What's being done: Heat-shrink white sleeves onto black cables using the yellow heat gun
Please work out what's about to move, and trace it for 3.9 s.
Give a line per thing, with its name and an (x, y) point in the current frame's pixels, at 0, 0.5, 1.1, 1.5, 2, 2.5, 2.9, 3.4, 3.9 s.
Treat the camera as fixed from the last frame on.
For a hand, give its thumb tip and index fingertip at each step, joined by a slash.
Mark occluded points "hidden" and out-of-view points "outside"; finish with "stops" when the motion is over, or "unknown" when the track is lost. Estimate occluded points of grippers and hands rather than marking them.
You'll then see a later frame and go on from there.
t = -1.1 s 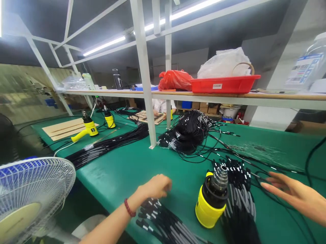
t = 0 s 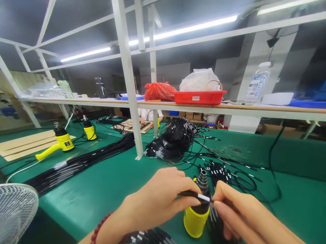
black cable with white sleeve: (204, 198) (209, 198) (208, 183) (207, 176) (205, 170) stops
left hand: (201, 200)/(199, 199) (203, 205)/(194, 200) (197, 184)/(187, 192) (195, 169)/(190, 184) (196, 166)/(193, 173) (195, 167)/(192, 169) (195, 163)/(191, 176) (195, 168)/(195, 171) (194, 165)/(192, 171)
right hand: (212, 202)/(216, 218) (212, 196)/(232, 210) (216, 178)/(229, 196) (212, 173)/(229, 184) (210, 169)/(223, 178) (210, 168)/(215, 181) (211, 169)/(219, 183) (212, 171)/(215, 180) (211, 171)/(215, 183)

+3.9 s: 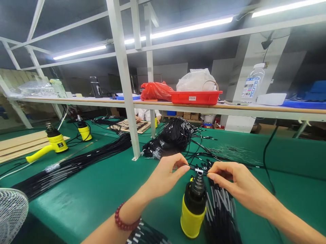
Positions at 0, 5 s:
left hand: (190, 166)/(188, 172) (189, 168)/(186, 191)

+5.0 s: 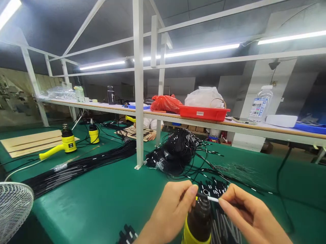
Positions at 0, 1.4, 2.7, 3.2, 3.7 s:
black cable with white sleeve: (212, 199) (207, 190) (206, 193) (207, 189) (207, 190)
left hand: (196, 185)/(192, 210) (195, 180)/(193, 196) (195, 180)/(192, 198) (196, 184)/(197, 190) (195, 185)/(195, 188)

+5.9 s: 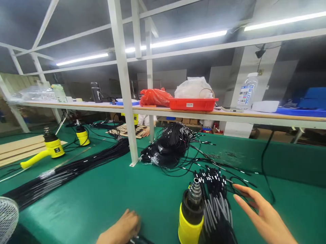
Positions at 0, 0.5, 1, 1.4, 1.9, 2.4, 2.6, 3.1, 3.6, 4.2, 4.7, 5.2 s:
black cable with white sleeve: (142, 238) (159, 206) (199, 193) (198, 185) (197, 179) (197, 178) (197, 178) (197, 178) (197, 178) (196, 179) (197, 178) (223, 171)
left hand: (132, 232)/(137, 235) (153, 197)/(150, 204) (193, 194)/(194, 197) (186, 183)/(176, 193) (185, 172)/(183, 185) (186, 175)/(185, 181) (186, 175)/(185, 179) (186, 171)/(184, 182) (185, 169)/(183, 186) (185, 171)/(184, 182) (185, 171)/(183, 183) (159, 191)/(162, 186)
right hand: (235, 194)/(233, 186) (242, 203)/(234, 189) (209, 195)/(214, 211) (204, 182)/(209, 197) (202, 177)/(208, 191) (202, 177)/(207, 188) (204, 178)/(206, 190) (204, 178)/(206, 191) (205, 178)/(208, 192) (205, 181)/(205, 193) (206, 179)/(208, 194) (224, 180)/(226, 177)

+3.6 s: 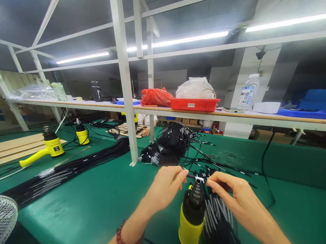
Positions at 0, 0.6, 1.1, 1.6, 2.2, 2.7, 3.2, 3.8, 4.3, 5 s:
black cable with white sleeve: (199, 178) (198, 179) (199, 179) (224, 171) hidden hidden hidden hidden hidden hidden
black cable with white sleeve: hidden hidden hidden hidden hidden (158, 221) (202, 204) (203, 185) (200, 179) (199, 180)
left hand: (187, 169)/(185, 186) (188, 171)/(186, 183) (187, 171)/(186, 183) (160, 191)/(163, 186) (140, 241)/(140, 240) (148, 207)/(145, 212) (201, 204)/(191, 207) (190, 180)/(183, 191) (189, 174)/(186, 181) (188, 171)/(184, 186)
right hand: (208, 179)/(211, 193) (207, 181)/(208, 193) (208, 180)/(210, 194) (225, 180)/(228, 178) (232, 195)/(231, 189) (251, 192)/(246, 180) (208, 203)/(211, 220) (209, 182)/(216, 197) (205, 177)/(210, 190) (206, 180)/(208, 193)

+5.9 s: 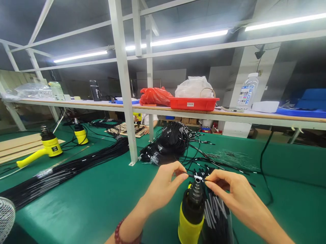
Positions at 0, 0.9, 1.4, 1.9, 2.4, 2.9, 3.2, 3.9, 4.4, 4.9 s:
black cable with white sleeve: hidden hidden hidden hidden (143, 228) (195, 202) (197, 191) (201, 185) (201, 191) (203, 190)
left hand: (188, 173)/(186, 179) (188, 176)/(188, 179) (186, 172)/(184, 177) (142, 234)/(146, 223) (133, 220)/(134, 222) (195, 198)/(186, 206) (189, 190)/(188, 196) (186, 181)/(181, 193) (187, 187)/(185, 199) (189, 187)/(184, 200)
right hand: (205, 180)/(206, 190) (208, 180)/(209, 191) (204, 179)/(207, 192) (239, 193)/(241, 192) (243, 191)/(240, 185) (207, 217)/(202, 217) (210, 188)/(213, 204) (205, 179)/(212, 195) (205, 186)/(213, 204) (206, 185)/(214, 203)

